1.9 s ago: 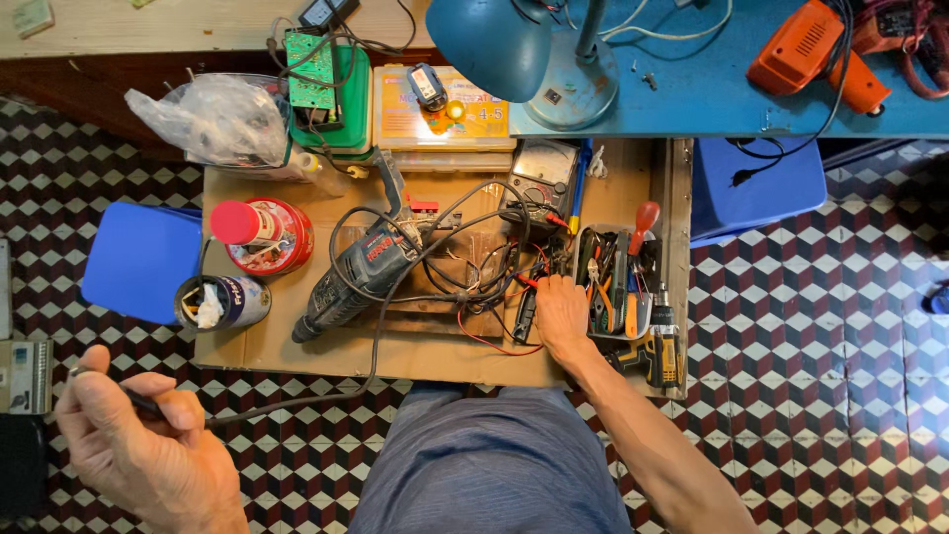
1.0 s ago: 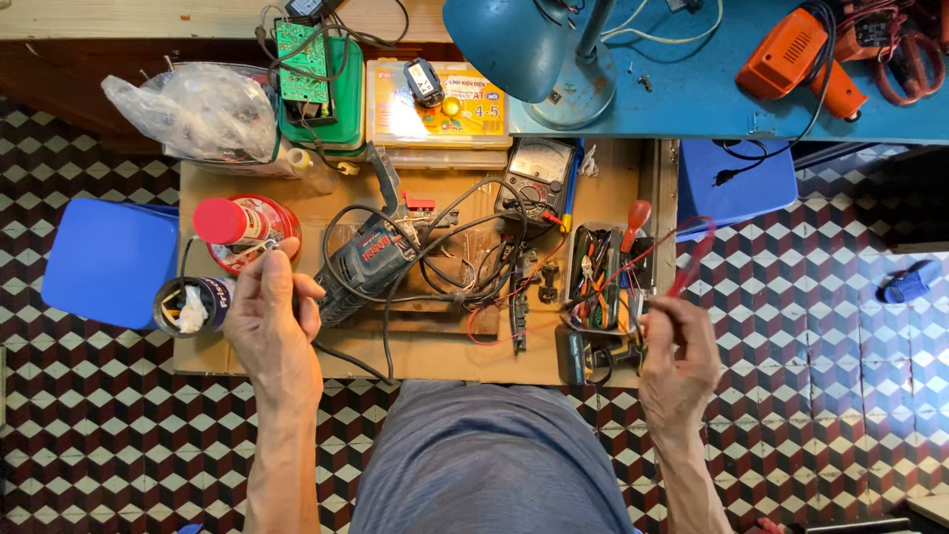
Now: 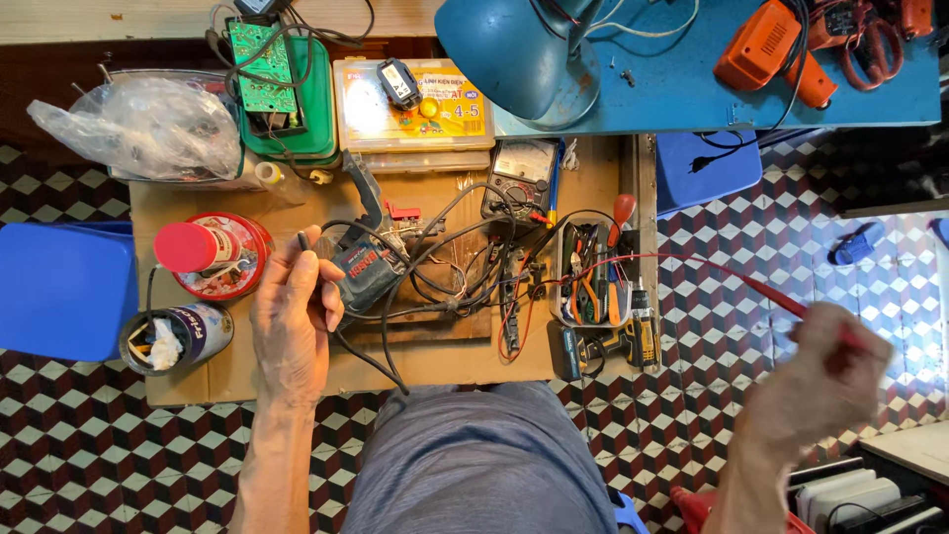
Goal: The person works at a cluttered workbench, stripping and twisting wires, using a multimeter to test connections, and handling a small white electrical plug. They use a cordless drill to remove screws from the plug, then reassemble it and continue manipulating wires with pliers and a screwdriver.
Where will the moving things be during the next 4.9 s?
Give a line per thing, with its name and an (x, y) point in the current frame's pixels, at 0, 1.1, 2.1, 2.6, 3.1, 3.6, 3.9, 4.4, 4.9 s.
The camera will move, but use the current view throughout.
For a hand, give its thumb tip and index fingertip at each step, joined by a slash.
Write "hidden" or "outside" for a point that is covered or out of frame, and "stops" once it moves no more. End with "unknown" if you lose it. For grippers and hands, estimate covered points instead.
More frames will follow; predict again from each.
black drill power cord: (371, 360) (436, 316) (460, 306) (446, 288) (441, 283) (475, 348) (442, 362) (437, 342) (457, 296)
red multimeter probe: (786, 303) hidden (626, 266) (614, 304) (552, 315) (579, 279) (571, 261) (526, 240) (516, 238)
black multimeter probe: hidden hidden (553, 256) (528, 291) (519, 304) (556, 316) (538, 263) (508, 268) (504, 276)
left hand: (309, 258)/(319, 234) (519, 301)/(529, 323) (472, 322)/(479, 319) (513, 287)/(523, 301) (530, 270)/(541, 271) (489, 236)/(492, 207) (470, 223)/(477, 203) (456, 228)/(463, 208) (463, 225)/(466, 202)
right hand: (814, 318)/(811, 325) outside/(941, 460) (608, 262)/(615, 261) (593, 302)/(590, 300) (530, 321)/(525, 295) (553, 276)/(541, 264) (540, 259)/(532, 234) (500, 249)/(486, 223) (490, 243)/(473, 221)

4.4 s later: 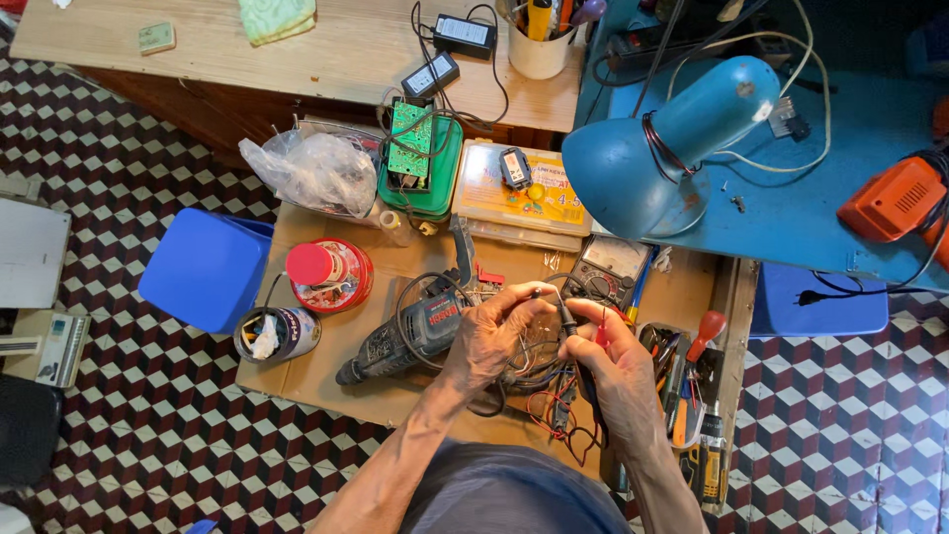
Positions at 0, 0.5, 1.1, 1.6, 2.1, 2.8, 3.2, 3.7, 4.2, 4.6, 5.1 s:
black drill power cord: (492, 406) (523, 370) (537, 367) (543, 364) (549, 363) (522, 322) (497, 348) (483, 373) (473, 387) (483, 386) (491, 387)
red multimeter probe: (602, 337) (593, 331) (595, 331) (604, 328) (609, 328) (581, 374) (576, 404) (580, 446) (576, 464) (578, 393) (581, 386)
black multimeter probe: (577, 349) (571, 354) (575, 360) (581, 366) (585, 370) (576, 413) (577, 436) (585, 473) (578, 491) (556, 465) (540, 470)
left hand: (539, 306)/(549, 289) (546, 305)/(555, 285) (554, 306)/(563, 286) (561, 303)/(571, 284) (565, 305)/(575, 286) (534, 358)/(546, 337) (521, 399)/(531, 374) (520, 443)/(533, 433) (517, 463)/(525, 453) (484, 446)/(498, 431) (468, 447)/(489, 430)
right hand: (574, 339)/(568, 308) (566, 330)/(556, 302) (572, 331)/(559, 302) (581, 324)/(565, 300) (588, 325)/(569, 302) (567, 371)/(548, 354) (558, 403)/(535, 389) (563, 446)/(549, 445) (558, 461)/(549, 470) (566, 375)/(559, 375) (539, 359)/(543, 359)

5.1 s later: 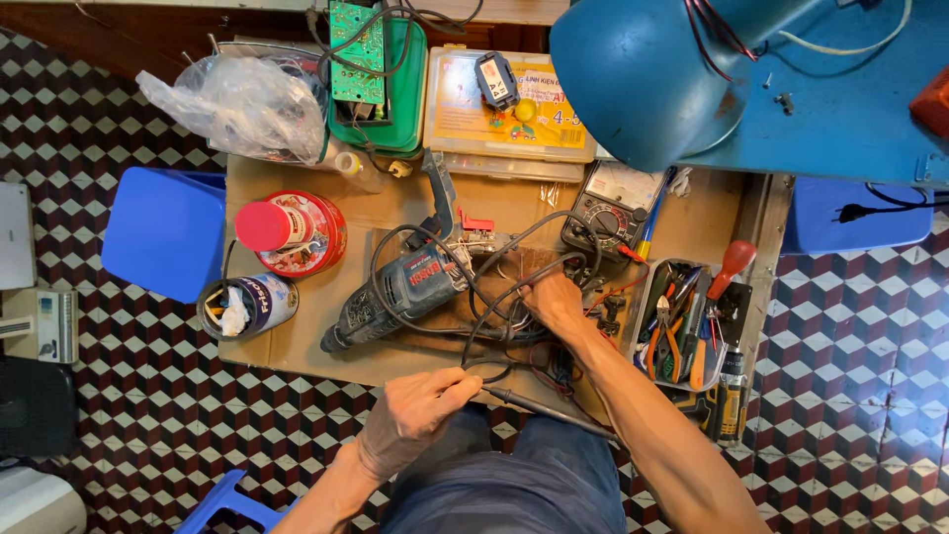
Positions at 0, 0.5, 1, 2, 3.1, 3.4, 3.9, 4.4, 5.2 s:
black drill power cord: (474, 334) (479, 327) (478, 312) (521, 269) (530, 268) (531, 262) (532, 261) (532, 261) (523, 266)
red multimeter probe: (572, 318) (576, 309) (580, 302) (608, 291) (644, 259) (644, 255) (645, 255) (643, 255) (639, 260)
black multimeter probe: (537, 408) (539, 396) (543, 391) (594, 331) stops
left hand: (456, 400)/(476, 382) (460, 391)/(477, 372) (465, 374)/(481, 360) (516, 321)/(530, 304) (527, 322)/(536, 305) (528, 322)/(534, 306) stops
right hand: (528, 289)/(532, 288) (515, 281)/(523, 279) (563, 305)/(567, 305) (598, 292)/(599, 287) (628, 243)/(617, 231) stops

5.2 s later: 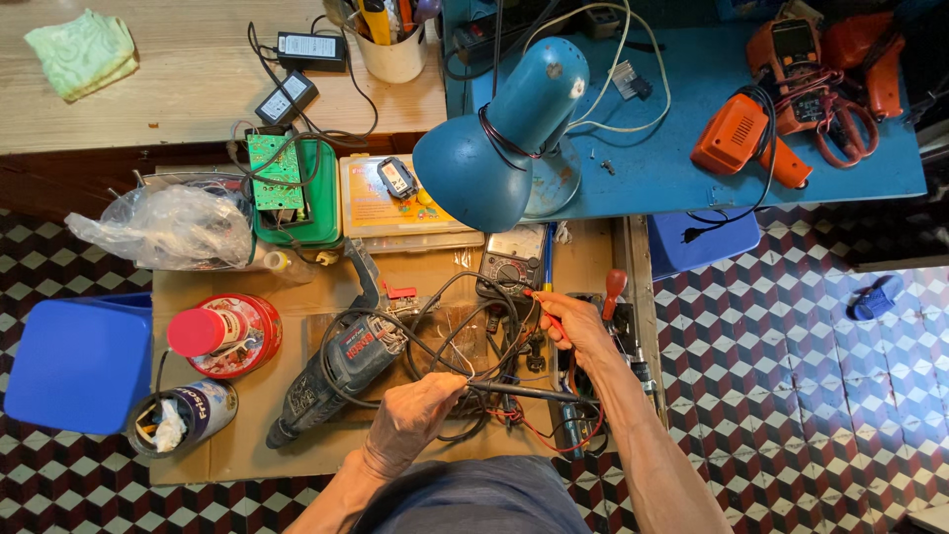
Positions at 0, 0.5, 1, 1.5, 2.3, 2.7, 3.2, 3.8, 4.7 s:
black drill power cord: (449, 341) (450, 340) (447, 348) (462, 433) (465, 463) (475, 441) (497, 377) (492, 298) (484, 300)
red multimeter probe: (550, 319) (550, 319) (554, 326) (594, 379) (606, 370) stops
black multimeter probe: (519, 390) (521, 390) (519, 389) (581, 380) hidden hidden hidden hidden hidden
left hand: (458, 395)/(460, 379) (458, 394)/(460, 379) (457, 392)/(459, 379) (452, 366)/(450, 356) (402, 350)/(412, 331) (424, 343)/(435, 326) (454, 317)/(462, 297) (464, 321)/(468, 298) (466, 324)/(467, 302)
right hand: (548, 304)/(537, 296) (548, 304)/(538, 296) (545, 304)/(535, 321) (588, 371)/(578, 370) (476, 365)/(477, 370) (496, 355)/(492, 367) (513, 329)/(507, 326) (475, 312)/(476, 301) (478, 315)/(480, 306)

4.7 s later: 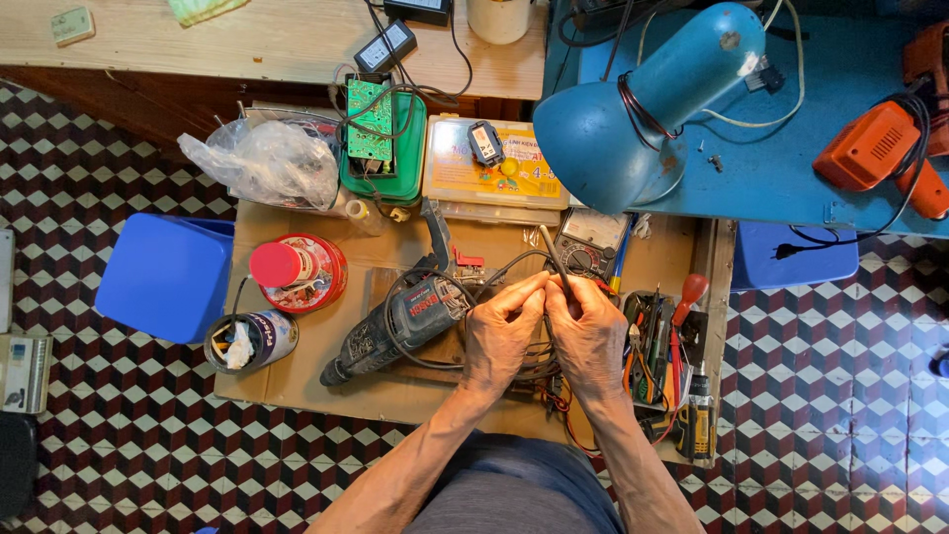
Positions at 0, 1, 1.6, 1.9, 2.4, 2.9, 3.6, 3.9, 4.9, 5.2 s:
black drill power cord: (560, 274) (566, 273) (562, 272) (561, 273) (559, 277) (585, 368) (568, 393) (519, 378) (499, 367) (497, 358)
left hand: (539, 295)/(542, 274) (539, 293)/(546, 273) (542, 295)/(544, 273) (540, 297)/(545, 276) (528, 288)/(526, 262) (527, 322)/(527, 323) (507, 364)/(519, 363) (502, 347)/(503, 354) (427, 230)/(409, 217) (432, 219)/(434, 220)
right hand: (551, 288)/(554, 279) (553, 286)/(556, 278) (553, 286)/(557, 280) (556, 287)/(560, 282) (557, 287)/(557, 285) (636, 317)/(629, 321) (616, 355)/(609, 347) (558, 348)/(561, 331) (549, 389)/(552, 376) (553, 412)/(557, 401)

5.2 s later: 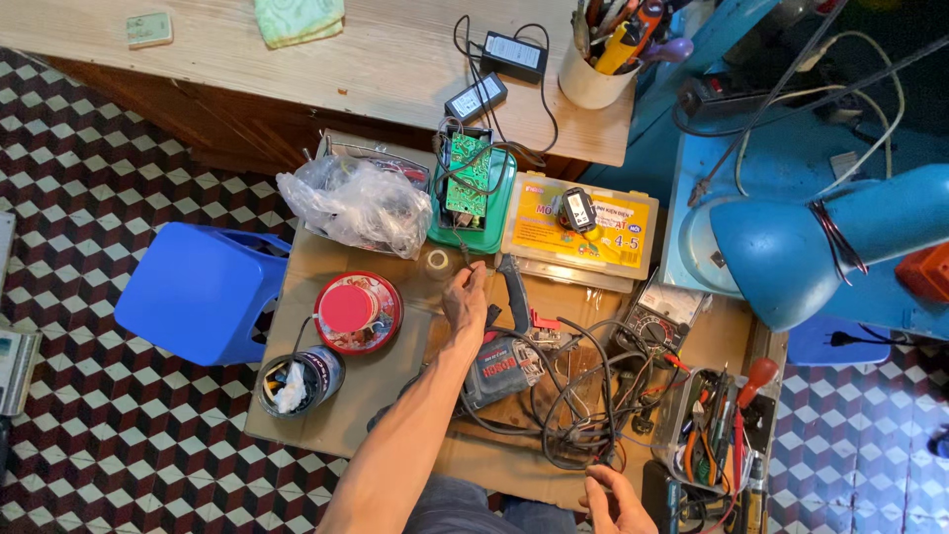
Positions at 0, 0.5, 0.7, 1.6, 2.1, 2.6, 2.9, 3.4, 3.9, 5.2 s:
black drill power cord: (578, 445) (578, 445) (578, 445) (578, 445) (578, 445) (578, 445) (578, 445) (578, 445) (578, 445) (562, 417)
small white electrical plug: (474, 270) (546, 342) (577, 333) (623, 303) (617, 296) (604, 290) (605, 291) (606, 291) (582, 311) (540, 358)
green circuit board in black case: (467, 177) (476, 211) (475, 214) (471, 218) (463, 221) stops
left hand: (483, 268)/(482, 267) (512, 290)/(513, 301) (530, 282)/(526, 297) (567, 283)/(563, 283) (547, 276)/(561, 279) (537, 271)/(559, 268) (536, 276)/(553, 268) (533, 279)/(558, 275) (533, 308)/(537, 290) (518, 362)/(511, 334)
right hand: (590, 480)/(593, 467) (572, 367)/(551, 359) (582, 337)/(563, 323) (602, 318)/(593, 307) (604, 316)/(601, 299) (585, 319)/(582, 304) (552, 316)/(567, 302) (554, 315)/(573, 305) (578, 351)/(587, 325) (568, 419)/(570, 399)

